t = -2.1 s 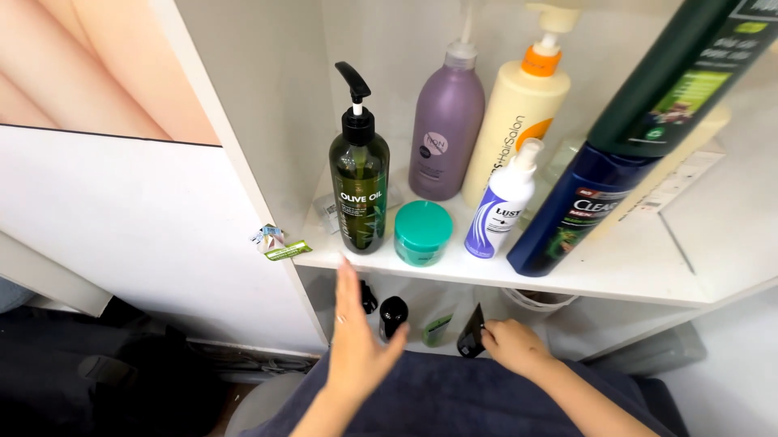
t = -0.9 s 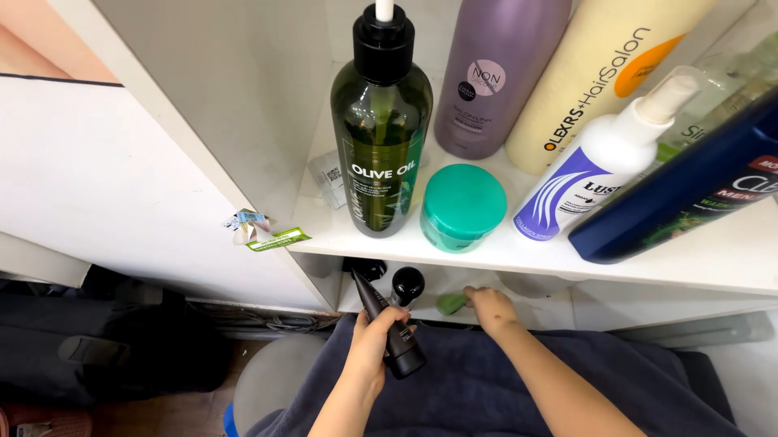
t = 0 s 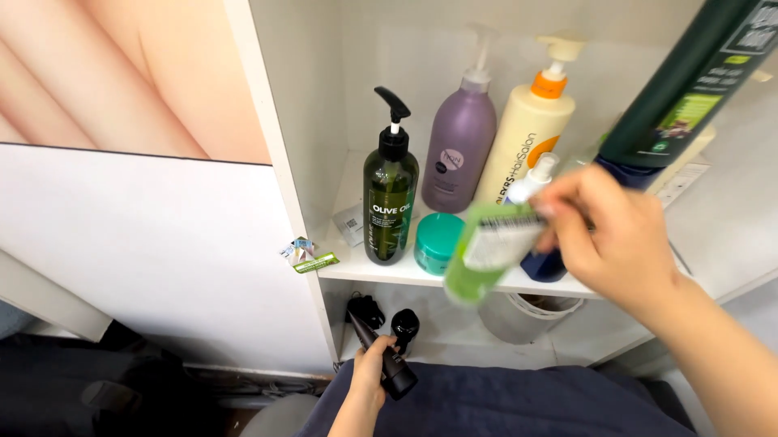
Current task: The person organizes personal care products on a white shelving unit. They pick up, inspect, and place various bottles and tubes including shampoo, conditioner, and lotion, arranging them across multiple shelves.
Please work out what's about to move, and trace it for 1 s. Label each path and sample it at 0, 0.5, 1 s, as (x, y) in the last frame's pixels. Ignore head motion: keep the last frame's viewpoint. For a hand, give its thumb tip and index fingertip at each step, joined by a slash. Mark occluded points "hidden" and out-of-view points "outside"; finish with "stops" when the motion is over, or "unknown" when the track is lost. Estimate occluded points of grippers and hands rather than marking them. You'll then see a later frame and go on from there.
light green tube: (489, 252) (448, 192) (450, 188)
right hand: (554, 211)/(548, 206) (481, 155)/(479, 155) (429, 231)/(503, 167)

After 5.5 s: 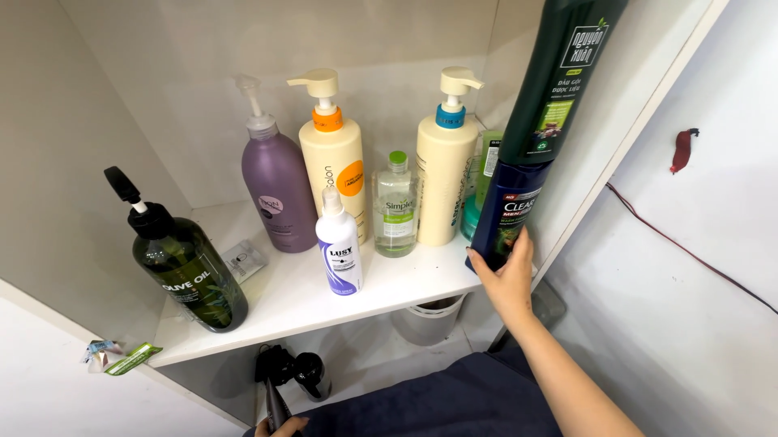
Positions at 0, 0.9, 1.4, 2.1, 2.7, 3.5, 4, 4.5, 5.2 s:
dark brown Cocoon tube: (277, 407) (279, 408) (235, 413) (214, 406) (216, 416) (285, 251) stops
dark green Nguyen Xuan shampoo bottle: (562, 75) (599, 3) stops
dark brown Cocoon bottle with white label: (311, 375) (311, 375) (311, 375) (317, 355) (353, 376) (447, 225) (439, 223) (441, 219) (432, 221)
clear Simple micellar water bottle: (395, 209) (395, 209) (395, 209) (395, 209) (395, 209) (395, 209) (395, 209) (400, 200) (382, 150)
left hand: (300, 419)/(282, 421) (308, 390)/(282, 389) (260, 383)/(251, 386) (240, 375)/(247, 380) (241, 401)/(245, 390) (307, 255)/(279, 246) (319, 275)/(252, 254) (404, 192)/(392, 132) (405, 154)/(344, 105)
right hand: (470, 254)/(518, 221) (393, 324)/(386, 310) (316, 382)/(326, 354) (320, 345)/(324, 342) (364, 393)/(365, 340) (423, 223)/(464, 181) (422, 267)/(459, 210) (413, 270)/(458, 229) (421, 275)/(451, 231)

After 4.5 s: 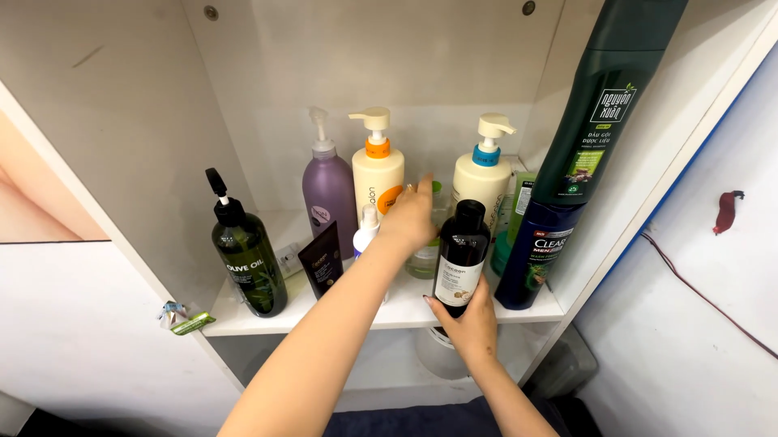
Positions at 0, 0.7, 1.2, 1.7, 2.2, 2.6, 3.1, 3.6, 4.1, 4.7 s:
dark brown Cocoon bottle with white label: (461, 260) (454, 260) (451, 266) (453, 266) (454, 268) (454, 267) (458, 265) (471, 277) (519, 128) (474, 134)
clear Simple micellar water bottle: (425, 237) (415, 193) (471, 140) (486, 131) (483, 120) (463, 122) (412, 191) (402, 332) (452, 283) (448, 262)
left hand: (429, 231)/(426, 176) (431, 201)/(385, 153) (490, 122)/(447, 98) (499, 191)/(458, 151) (493, 203)/(452, 170) (490, 207)/(451, 176) (466, 250)/(407, 202) (418, 374)/(380, 330) (464, 326)/(430, 284) (461, 306)/(431, 268)
right hand: (429, 303)/(476, 272) (436, 309)/(469, 273) (432, 309)/(465, 278) (434, 309)/(467, 278) (429, 307)/(466, 277) (429, 307)/(467, 278) (431, 308)/(467, 284) (453, 329)/(487, 281) (465, 222)/(495, 173) (445, 208)/(471, 172)

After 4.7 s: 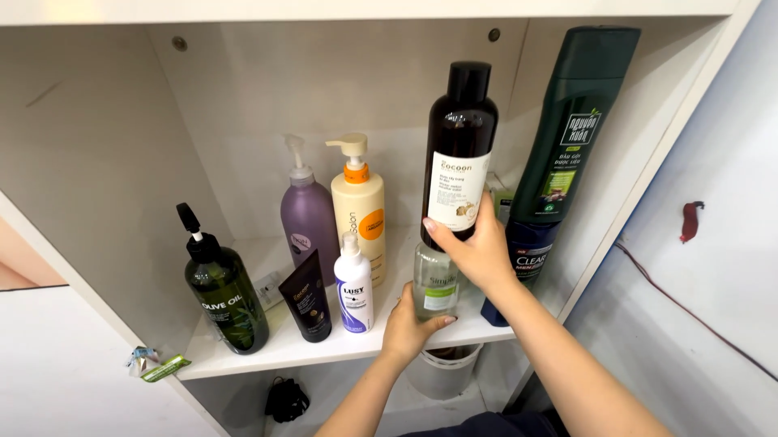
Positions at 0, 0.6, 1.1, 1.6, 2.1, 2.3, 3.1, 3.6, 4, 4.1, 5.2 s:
dark brown Cocoon tube: (308, 297) (308, 297) (308, 297) (308, 297) (308, 297) (308, 297) (308, 297) (308, 297) (308, 297) (295, 296) (136, 154)
dark brown Cocoon bottle with white label: (458, 158) (458, 153) (456, 150) (463, 151) (464, 152) (464, 153) (478, 159) stops
dark green olive oil pump bottle: (227, 299) (227, 299) (227, 299) (227, 299) (227, 299) (227, 299) (227, 299) (227, 299) (227, 299) (227, 299) (276, 303)
left hand: (451, 323)/(419, 285) (453, 318)/(427, 285) (452, 321)/(427, 285) (454, 323)/(431, 289) (454, 328)/(426, 291) (452, 329)/(424, 290) (441, 342)/(412, 291) (406, 386)/(384, 343) (298, 361)/(249, 342) (277, 349)/(207, 333) (311, 347)/(264, 318)
right hand: (432, 228)/(457, 191) (414, 215)/(458, 178) (412, 230)/(459, 178) (417, 231)/(458, 178) (414, 234)/(463, 177) (410, 237)/(466, 176) (438, 281)/(492, 221) (432, 351)/(445, 317) (337, 346)/(353, 298) (328, 334)/(346, 282) (193, 210)/(234, 162)

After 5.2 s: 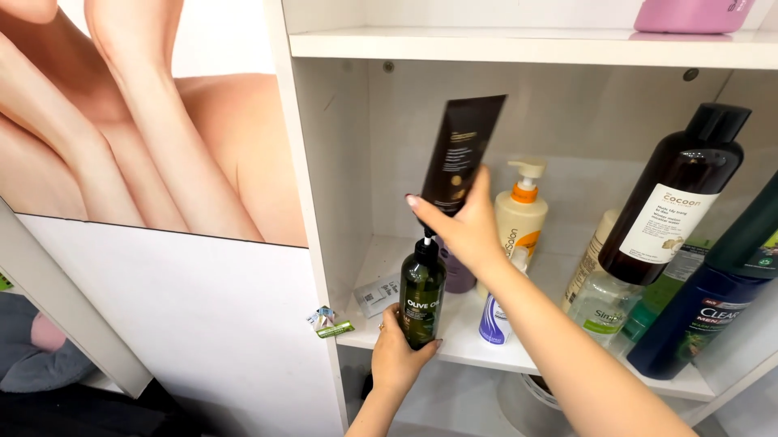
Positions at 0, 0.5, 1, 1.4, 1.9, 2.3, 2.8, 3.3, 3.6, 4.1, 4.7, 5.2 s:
dark brown Cocoon tube: (457, 158) (439, 156) (499, 198) (552, 347) (545, 352) (541, 350) (566, 361) (663, 141) (583, 126) (573, 142) (584, 144) (580, 144)
white and purple Lust spray bottle: (497, 310) (497, 310) (497, 310) (497, 310) (453, 268) (459, 273) stops
cream pump bottle with orange collar: (517, 237) (517, 237) (517, 237) (517, 237) (517, 237) (517, 237) (523, 259) (543, 306) (538, 305) (529, 299) (536, 313) (539, 312)
dark green olive oil pump bottle: (421, 297) (420, 295) (407, 287) (414, 279) stops
left hand: (437, 346)/(398, 309) (436, 343)/(396, 307) (424, 335)/(381, 301) (500, 346)/(478, 301) (459, 305)/(426, 266) (535, 242)/(491, 203) (541, 250)/(504, 204) (563, 298)/(521, 236) (560, 303)/(516, 243) (550, 320)/(504, 274) (553, 337)/(509, 289) (569, 347)/(507, 279)
right hand: (417, 204)/(450, 172) (401, 209)/(445, 156) (449, 241)/(493, 201) (499, 357)/(544, 336) (505, 367)/(547, 341) (499, 362)/(544, 340) (513, 379)/(558, 339) (566, 195)/(651, 135) (520, 178)/(597, 126) (521, 187)/(594, 141) (543, 187)/(607, 145) (538, 184)/(615, 144)

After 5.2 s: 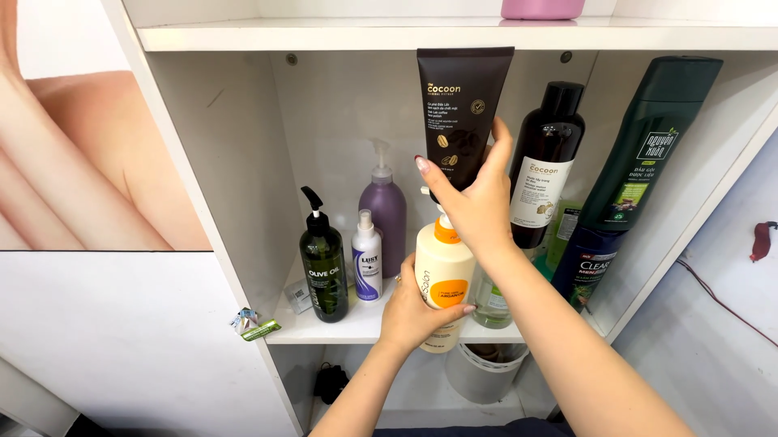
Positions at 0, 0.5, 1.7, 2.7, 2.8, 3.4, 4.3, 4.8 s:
dark brown Cocoon tube: (459, 119) (471, 116) (477, 118) (488, 165) stops
left hand: (474, 313)/(421, 256) (473, 313)/(416, 253) (465, 318)/(400, 254) (391, 349)/(392, 338) (381, 365)/(384, 354) (408, 365)/(412, 350) outside outside
right hand: (419, 162)/(487, 116) (420, 166)/(482, 119) (445, 177)/(514, 114) (408, 382)/(402, 370) (418, 399)/(409, 386) (436, 392)/(427, 373) outside outside

